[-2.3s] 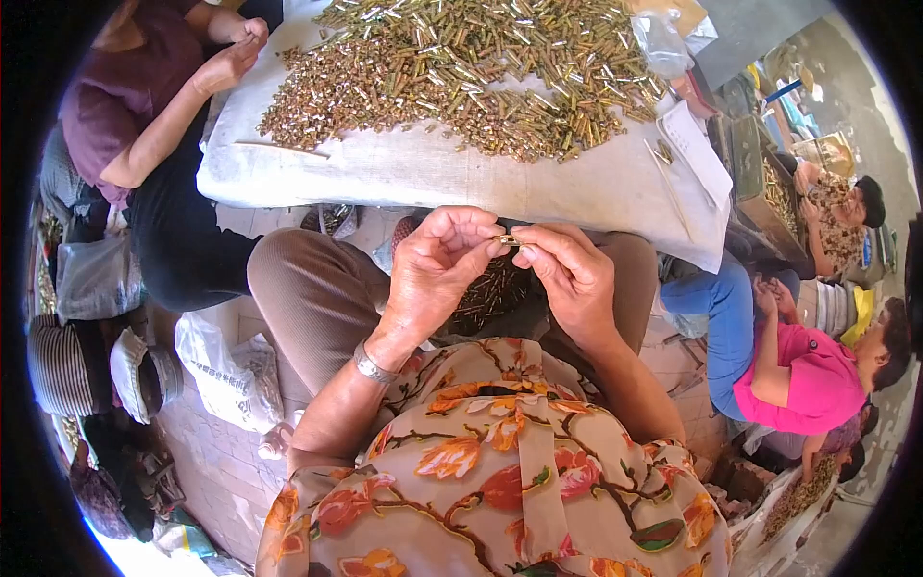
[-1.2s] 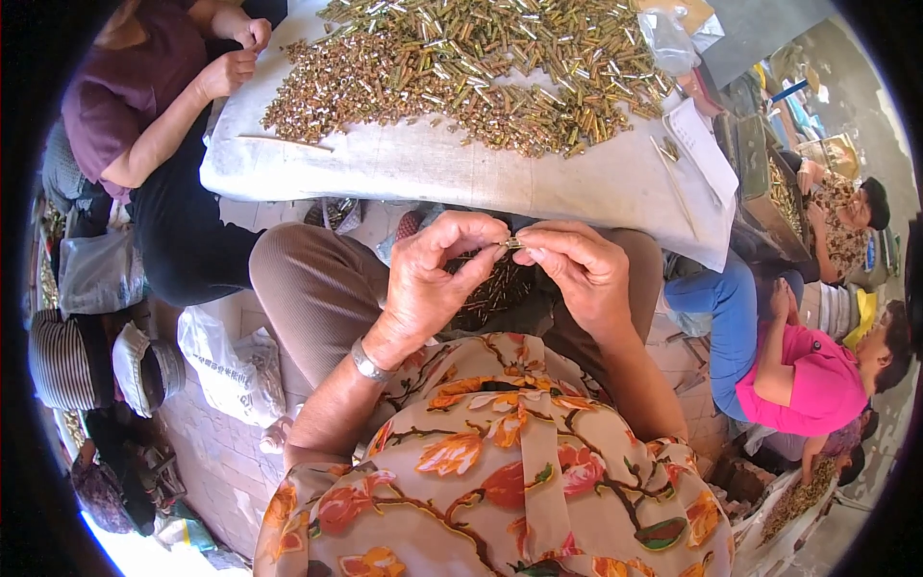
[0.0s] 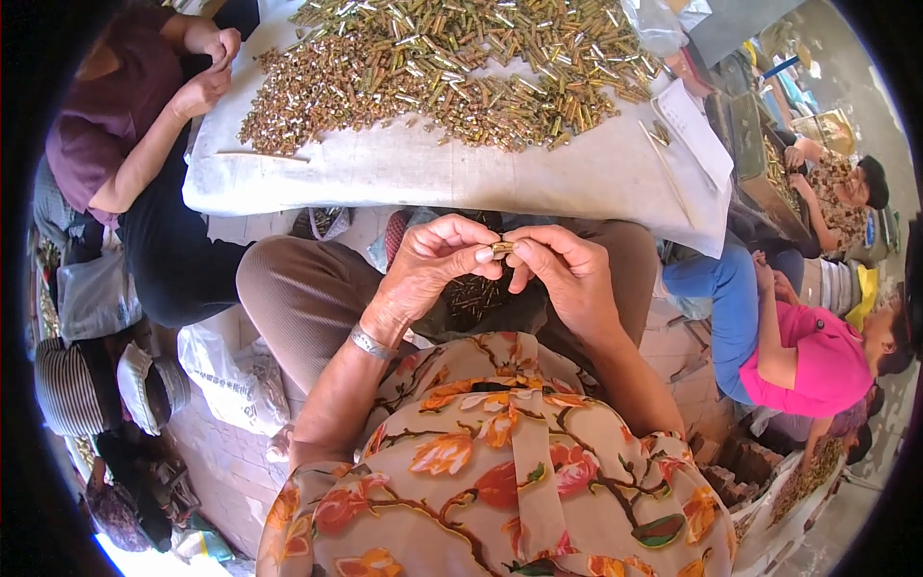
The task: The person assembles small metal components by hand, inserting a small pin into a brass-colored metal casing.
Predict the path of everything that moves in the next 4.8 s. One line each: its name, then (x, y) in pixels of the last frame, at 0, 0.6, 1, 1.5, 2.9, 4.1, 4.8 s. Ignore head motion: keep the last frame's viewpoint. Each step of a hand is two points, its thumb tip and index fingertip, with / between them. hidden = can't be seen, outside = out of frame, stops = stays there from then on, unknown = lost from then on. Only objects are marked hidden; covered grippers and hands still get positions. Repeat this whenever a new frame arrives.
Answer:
brass metal casing: (505, 248) (512, 244) (525, 248) (509, 254) hidden hidden hidden
left hand: (486, 252)/(493, 239) (486, 248)/(492, 240) (477, 254)/(483, 242) (485, 262)/(489, 246) (444, 150)/(443, 147) (497, 292)/(504, 267) (502, 154)/(504, 145)
right hand: (523, 248)/(510, 240) (536, 242)/(526, 231) (538, 258)/(530, 239) (530, 267)/(523, 246) (569, 150)/(563, 140) (536, 283)/(522, 268) (574, 128)/(572, 120)

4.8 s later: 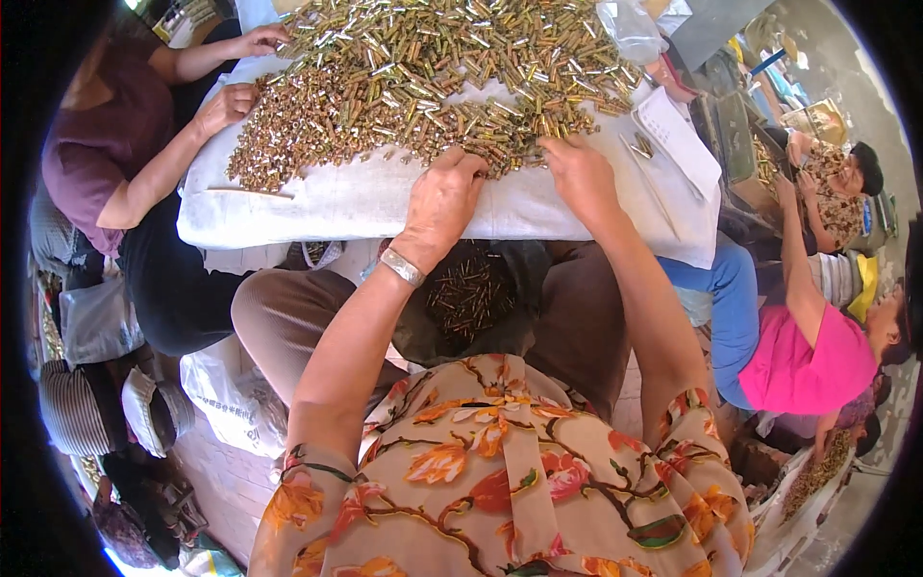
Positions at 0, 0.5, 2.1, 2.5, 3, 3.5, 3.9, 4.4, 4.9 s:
brass metal casing: hidden (539, 192) (482, 325) hidden hidden hidden hidden hidden hidden
brass metal casing: hidden hidden hidden hidden (542, 163) (496, 276) (485, 283) (488, 315) hidden
left hand: (479, 180)/(481, 171) (476, 182)/(481, 166) (474, 327)/(477, 305) (507, 182)/(504, 171) (491, 214)/(495, 203) (461, 287)/(461, 263) (464, 293)/(457, 268) (477, 323)/(490, 291) (540, 171)/(544, 163)
right hand: (551, 148)/(549, 140) (543, 203)/(537, 177) (501, 306)/(489, 316) (561, 155)/(554, 159) (546, 159)/(549, 153) (506, 283)/(511, 268) (503, 292)/(505, 272) (503, 305)/(487, 304) (561, 141)/(565, 143)

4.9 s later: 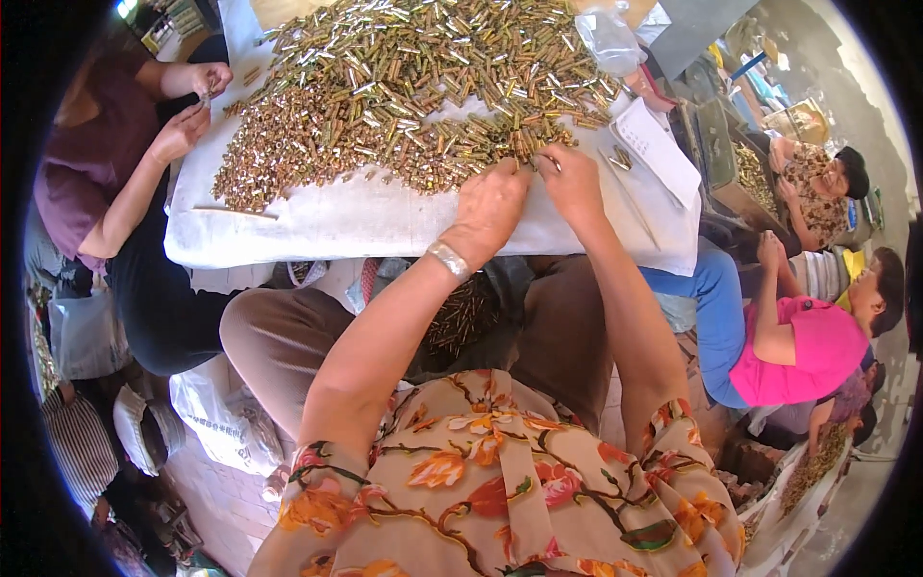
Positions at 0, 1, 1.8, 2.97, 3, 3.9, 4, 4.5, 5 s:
brass metal casing: hidden (479, 285) (470, 320) hidden hidden hidden hidden hidden hidden
brass metal casing: hidden hidden hidden (508, 198) (508, 202) (470, 298) (468, 299) (475, 337) (468, 296)
left hand: (519, 188)/(523, 180) (438, 293)/(447, 280) (446, 335)/(451, 301) (464, 193)/(466, 184) (462, 195)/(466, 184) (448, 307)/(441, 284) (448, 309)/(441, 285) (458, 346)/(469, 330) (444, 297)/(461, 289)
right hand: (540, 157)/(544, 159) (490, 290)/(492, 273) (481, 315)/(470, 300) (517, 206)/(513, 197) (518, 211)/(513, 201) (492, 303)/(480, 285) (493, 303)/(479, 286) (496, 322)/(477, 322) (488, 293)/(474, 284)

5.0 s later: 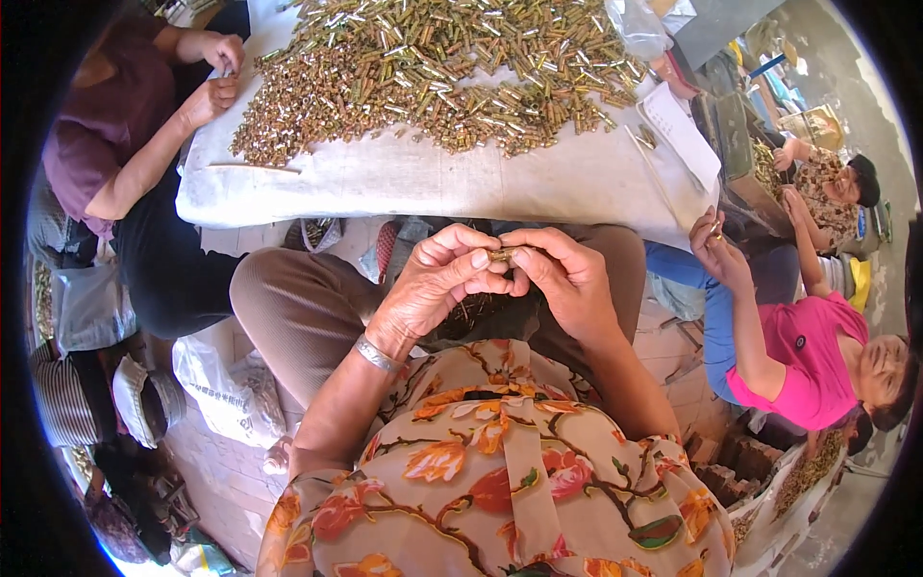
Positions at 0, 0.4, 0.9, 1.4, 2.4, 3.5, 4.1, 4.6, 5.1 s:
brass metal casing: (500, 254) (498, 253) (493, 256) (490, 251) (496, 264) (509, 268) (503, 270) (495, 286) (506, 279)
left hand: (476, 253)/(492, 247) (473, 250)/(483, 251) (466, 251)/(485, 239) (469, 246)/(486, 234) (479, 259)/(486, 252) (471, 270)/(472, 255) (478, 283)/(479, 262) (477, 290)/(484, 277) (483, 288)/(494, 266)
right hand: (521, 251)/(507, 243) (517, 253)/(505, 245) (516, 248)/(497, 252) (510, 242)/(494, 249) (514, 256)/(502, 254) (529, 276)/(517, 255) (528, 277)/(517, 263) (521, 288)/(509, 273) (530, 283)/(519, 265)

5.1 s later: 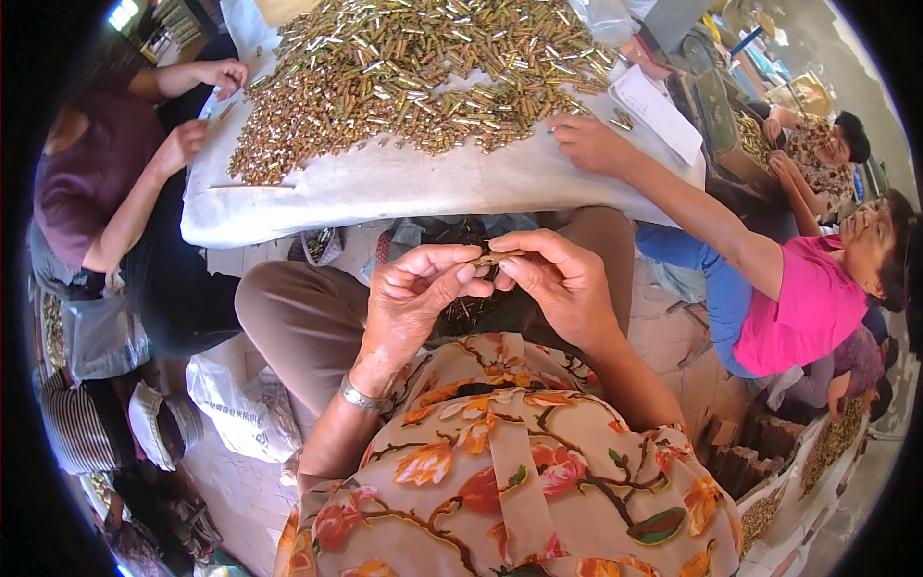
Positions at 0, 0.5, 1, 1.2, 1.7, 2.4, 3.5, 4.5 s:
brass metal casing: (487, 263) (492, 300) hidden hidden hidden hidden hidden hidden
left hand: (466, 273)/(475, 251) (477, 306)/(476, 287) (461, 231)/(464, 231) (477, 224)/(480, 223) (482, 210)/(483, 210) (482, 161)/(485, 154) (446, 226)/(450, 214) (442, 223)/(447, 214)
right hand: (510, 264)/(498, 248) (511, 289)/(494, 282) (746, 251)/(738, 288) (776, 246)/(770, 275) (819, 240)/(814, 253) (718, 268)/(699, 268) (529, 145)/(523, 136) (487, 135)/(478, 126)

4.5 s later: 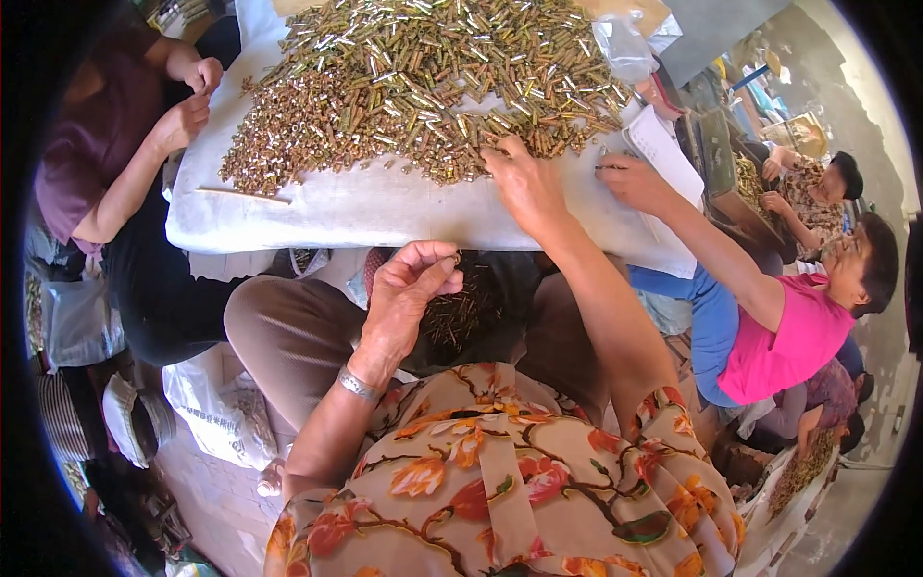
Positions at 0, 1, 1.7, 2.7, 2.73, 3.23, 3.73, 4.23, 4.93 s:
small metal pin: (457, 257) (460, 281) (463, 290) hidden hidden hidden hidden hidden hidden
brass metal casing: hidden hidden hidden hidden hidden hidden (506, 197) (511, 246) (499, 268)
small metal pin: hidden hidden hidden hidden hidden hidden hidden (480, 250) (477, 270)
left hand: (448, 261)/(453, 251) (453, 289)/(449, 262) (457, 302)/(454, 273) (471, 304)/(478, 291) (472, 301)/(478, 287) (442, 191)/(436, 180) (431, 180)/(431, 167) (464, 258)/(473, 239) (466, 277)/(467, 256)
right hand: (498, 167)/(489, 156) (499, 292)/(489, 270) (502, 297)/(489, 276) (502, 282)/(484, 292) (502, 278)/(484, 289) (505, 168)/(507, 169) (511, 209)/(513, 195) (513, 253)/(520, 236) (506, 273)/(508, 259)

